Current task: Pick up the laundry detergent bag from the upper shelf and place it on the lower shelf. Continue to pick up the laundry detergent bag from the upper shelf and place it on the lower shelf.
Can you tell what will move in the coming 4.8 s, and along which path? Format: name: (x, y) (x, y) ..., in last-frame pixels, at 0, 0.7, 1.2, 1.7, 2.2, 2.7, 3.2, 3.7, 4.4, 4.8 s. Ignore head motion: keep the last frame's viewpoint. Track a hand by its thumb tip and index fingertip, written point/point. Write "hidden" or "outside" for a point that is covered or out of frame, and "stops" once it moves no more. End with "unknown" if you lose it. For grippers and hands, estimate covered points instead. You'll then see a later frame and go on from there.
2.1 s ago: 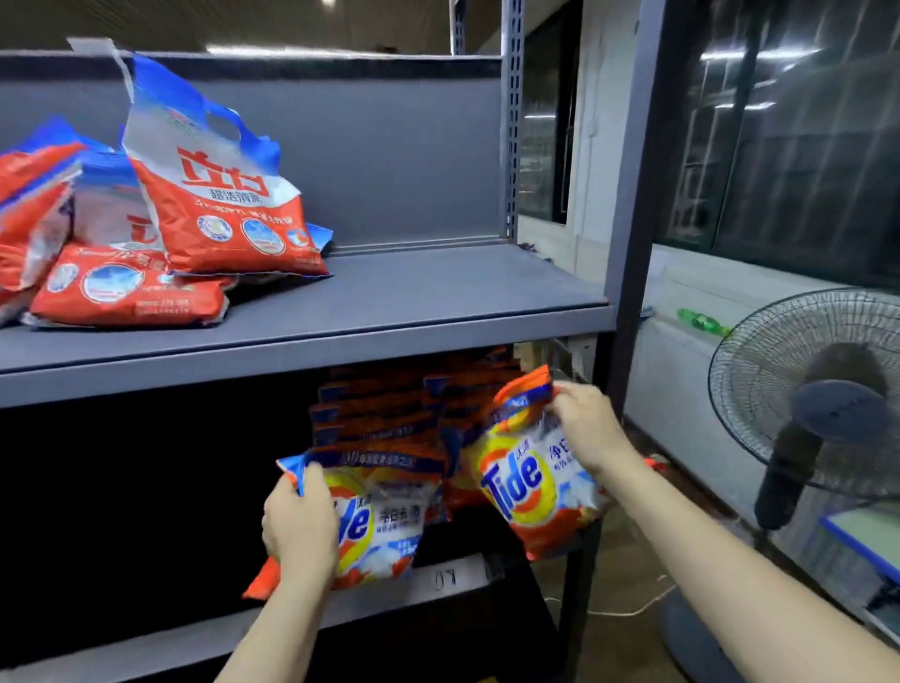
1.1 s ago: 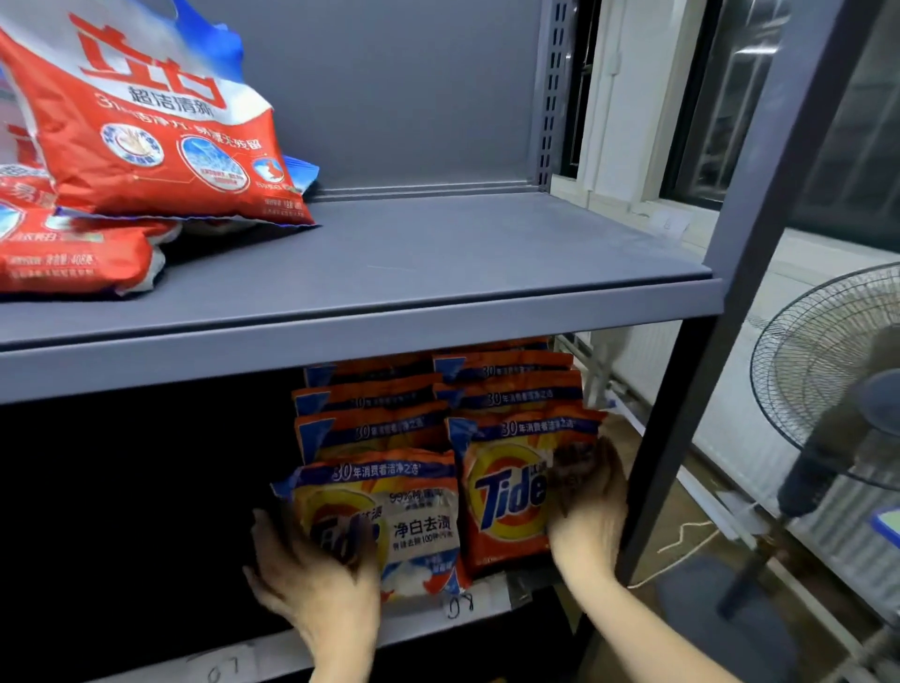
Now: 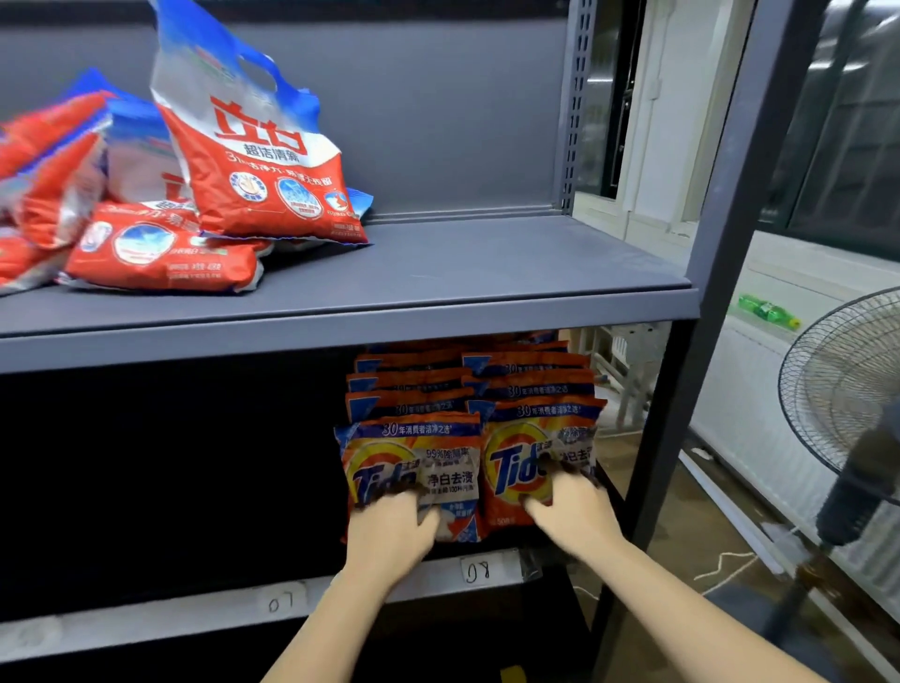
red, white and blue detergent bag: (256, 148) (256, 148) (256, 148) (285, 174) (299, 185) (175, 171) (190, 423) (234, 472) (281, 388) (278, 385)
red, white and blue detergent bag: (157, 225) (157, 225) (157, 225) (190, 223) (189, 234) outside outside (29, 477) (141, 405) (168, 396)
left hand: (436, 496)/(422, 491) (164, 260)/(172, 290) (130, 224)/(107, 234) (97, 182)/(107, 215) (121, 183)/(142, 206) outside outside outside (100, 395)/(129, 395) (145, 383)/(159, 380)
right hand: (522, 491)/(535, 468) (311, 273)/(329, 309) (283, 175)/(302, 196) (289, 181)/(309, 208) (330, 186)/(338, 192) (261, 132)/(270, 180) (297, 379)/(279, 394) (319, 463)/(322, 449) (335, 382)/(335, 374) (330, 367)/(327, 356)

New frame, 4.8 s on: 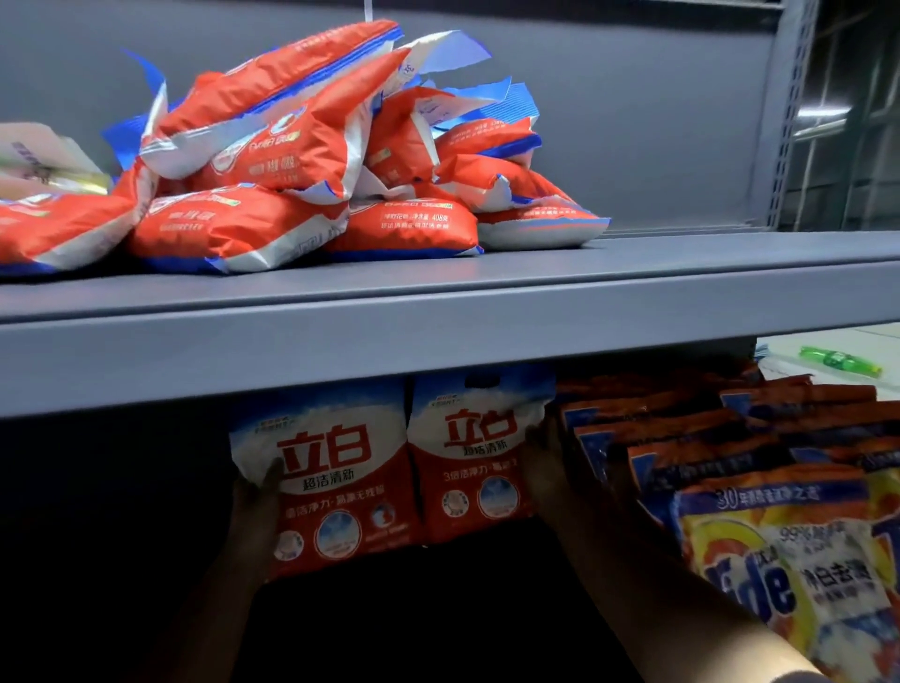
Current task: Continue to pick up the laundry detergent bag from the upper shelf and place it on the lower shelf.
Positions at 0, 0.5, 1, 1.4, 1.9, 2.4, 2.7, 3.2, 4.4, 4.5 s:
red, white and blue detergent bag: (478, 448) (482, 448) (485, 449) (487, 478) stops
red, white and blue detergent bag: (330, 472) (333, 464) (336, 470) (332, 495) stops
red, white and blue detergent bag: (267, 87) (267, 87) (267, 87) (267, 87) (267, 87) (267, 87) (267, 87) (290, 63) (288, 121) (305, 148)
red, white and blue detergent bag: (298, 141) (298, 141) (298, 141) (298, 141) (298, 141) (298, 141) (298, 141) (331, 141) (547, 121) (554, 116)
left hand: (278, 456)/(284, 453) (315, 488)/(244, 487) (399, 555)/(381, 513) (420, 543)/(405, 532) (580, 404)/(479, 507) outside/(155, 27) (198, 99)/(198, 109) (247, 113)/(223, 84) (190, 107)/(178, 113) (179, 130)/(161, 133)
right hand: (531, 420)/(521, 406) (494, 476)/(515, 443) (492, 531)/(499, 469) (526, 545)/(513, 497) (678, 543)/(626, 528) (511, 6)/(516, 91) (376, 41)/(387, 95) (360, 20)/(398, 75) (618, 39)/(613, 70) (592, 56)/(608, 71)

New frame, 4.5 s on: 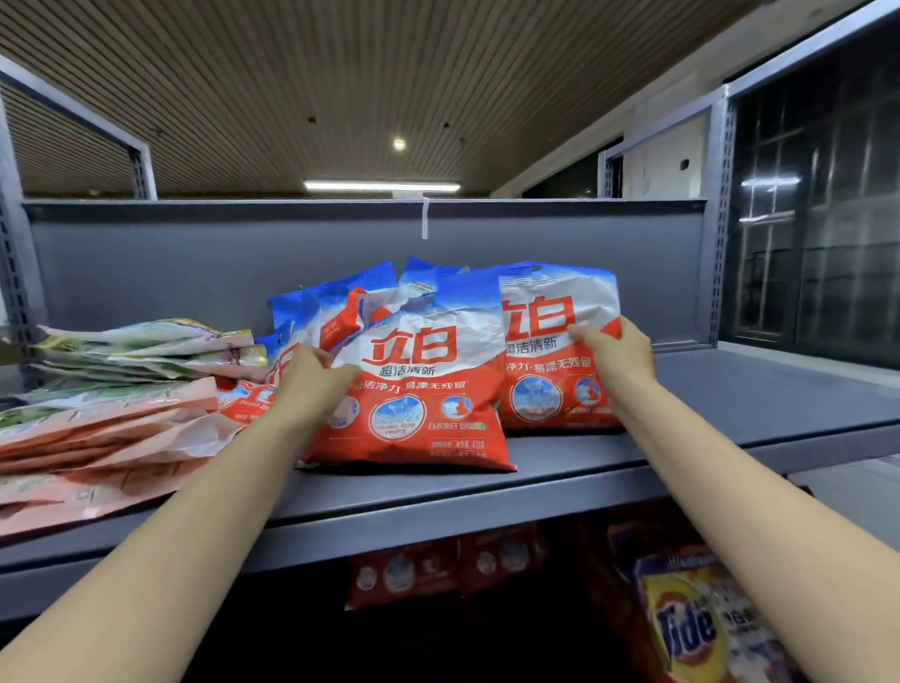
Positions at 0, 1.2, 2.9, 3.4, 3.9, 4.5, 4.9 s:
red, white and blue detergent bag: (419, 373) (463, 389) hidden hidden (400, 562) (404, 562) (407, 585)
red, white and blue detergent bag: (551, 348) (691, 364) hidden hidden (512, 541) (513, 540) (517, 562)
left hand: (355, 367)/(341, 364) (332, 382)/(334, 376) unknown
right hand: (570, 328)/(580, 327) (789, 348)/(753, 382) unknown

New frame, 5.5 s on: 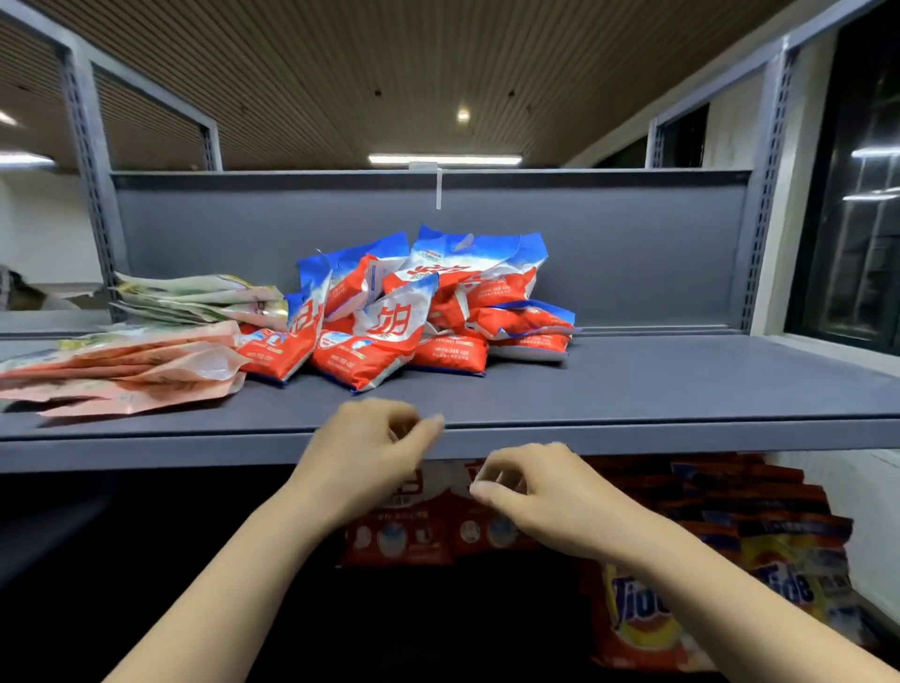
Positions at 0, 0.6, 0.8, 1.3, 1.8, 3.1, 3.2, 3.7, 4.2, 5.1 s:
red, white and blue detergent bag: (377, 341) (377, 341) (385, 340) (383, 338) (388, 338) (437, 336) (420, 338) (371, 443) (362, 578) (390, 525)
red, white and blue detergent bag: (447, 275) (447, 275) (447, 275) (447, 268) (513, 288) (571, 254) (580, 272) (636, 346) (611, 519) (514, 523)
left hand: (442, 415)/(413, 452) (366, 337)/(356, 335) (363, 335)/(351, 337) (362, 329)/(348, 322) (380, 338)/(368, 334) (352, 261)/(356, 299) (322, 269)/(330, 310) (244, 406)/(270, 423) (273, 557)/(286, 574) (333, 509)/(332, 512)
right hand: (466, 483)/(477, 495) (444, 309)/(448, 312) (455, 288)/(466, 292) (443, 283)/(445, 290) (529, 298)/(519, 292) (583, 274)/(574, 300) (599, 273)/(591, 299) (762, 349)/(719, 382) (711, 494)/(727, 565) (575, 498)/(563, 493)

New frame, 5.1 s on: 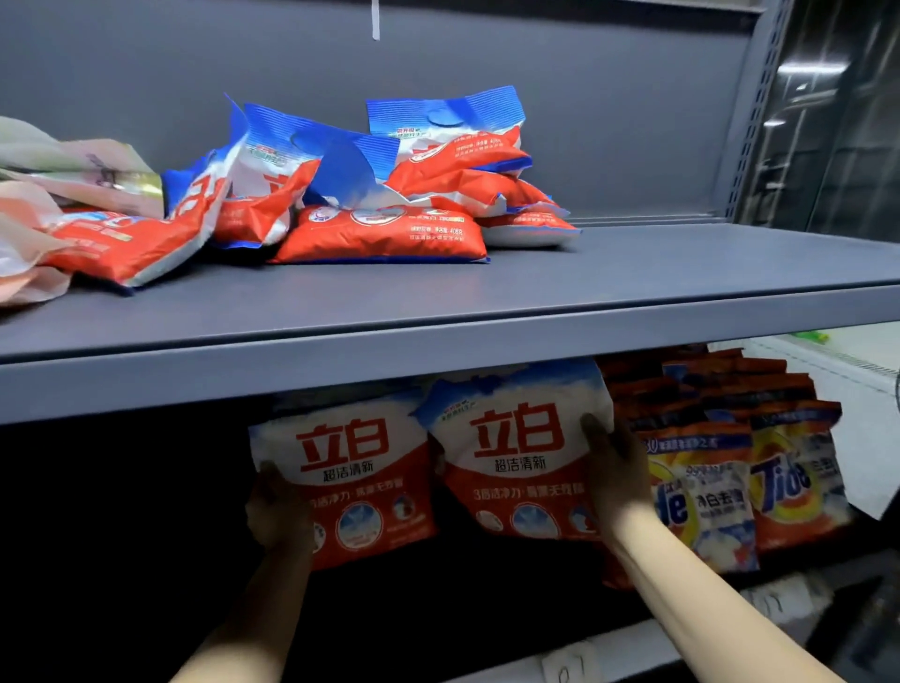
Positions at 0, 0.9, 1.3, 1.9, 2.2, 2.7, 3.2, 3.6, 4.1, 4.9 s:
red, white and blue detergent bag: (520, 451) (489, 445) (483, 441) (494, 448) stops
red, white and blue detergent bag: (274, 186) (274, 186) (274, 186) (274, 186) (274, 186) (274, 186) (296, 188) (300, 178) (322, 154) (370, 224)
red, white and blue detergent bag: (450, 141) (450, 141) (450, 141) (450, 141) (450, 141) (450, 141) (440, 128) (438, 75) (513, 87) (539, 168)
left hand: (268, 462)/(267, 466) (365, 541)/(334, 509) (402, 521)/(398, 481) (434, 513)/(422, 525) (466, 390)/(438, 433) (299, 155)/(294, 153) (278, 217)/(274, 217) (256, 164)/(259, 190) (323, 135)/(331, 159) (307, 165)/(273, 182)
right hand: (589, 412)/(575, 407) (493, 513)/(514, 467) (497, 499)/(502, 460) (532, 510)/(533, 484) (549, 445)/(537, 443) (514, 133)/(515, 167) (468, 153)/(502, 138) (479, 114)/(480, 116) (541, 207)/(543, 184) (587, 195)/(612, 191)

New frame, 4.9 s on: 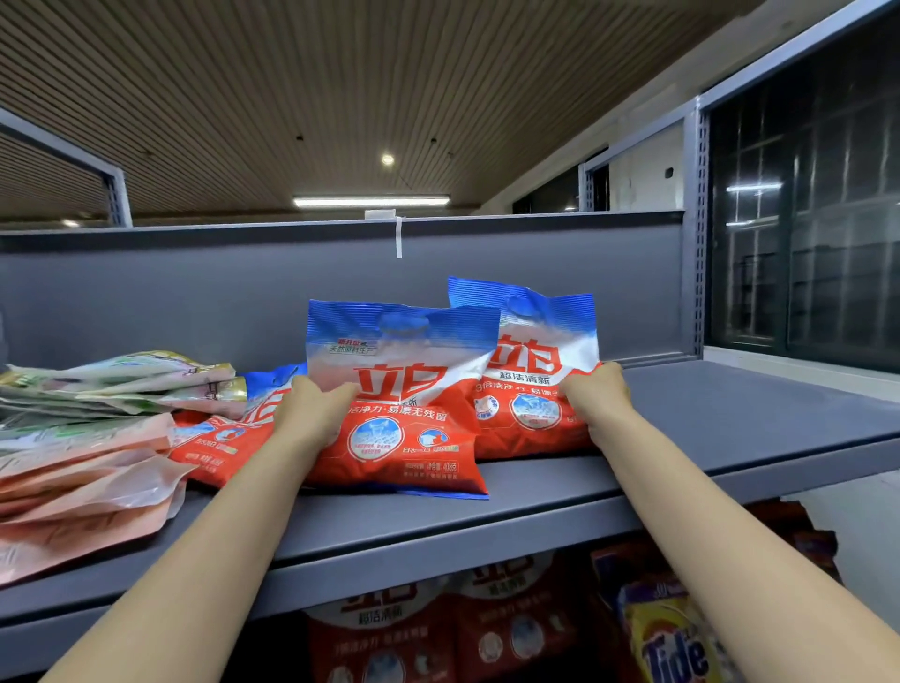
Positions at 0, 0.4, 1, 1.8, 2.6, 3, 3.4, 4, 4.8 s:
red, white and blue detergent bag: (398, 399) (400, 397) (381, 406) outside (365, 659) (363, 650) (366, 651) (363, 642) (363, 642)
red, white and blue detergent bag: (527, 369) (542, 360) (623, 347) (622, 657) (515, 606) stops
left hand: (358, 384)/(330, 390) (310, 369)/(320, 389) (228, 412)/(251, 435) outside (289, 646)/(300, 647) (337, 637)/(265, 645) outside outside/(436, 673) (436, 440)/(437, 466)
right hand: (566, 387)/(586, 378) (561, 365)/(571, 366) (743, 338)/(719, 363) (701, 617)/(691, 657) (561, 555)/(552, 556) (532, 588)/(567, 537) outside/(516, 655) outside/(519, 646) (591, 496)/(589, 513)

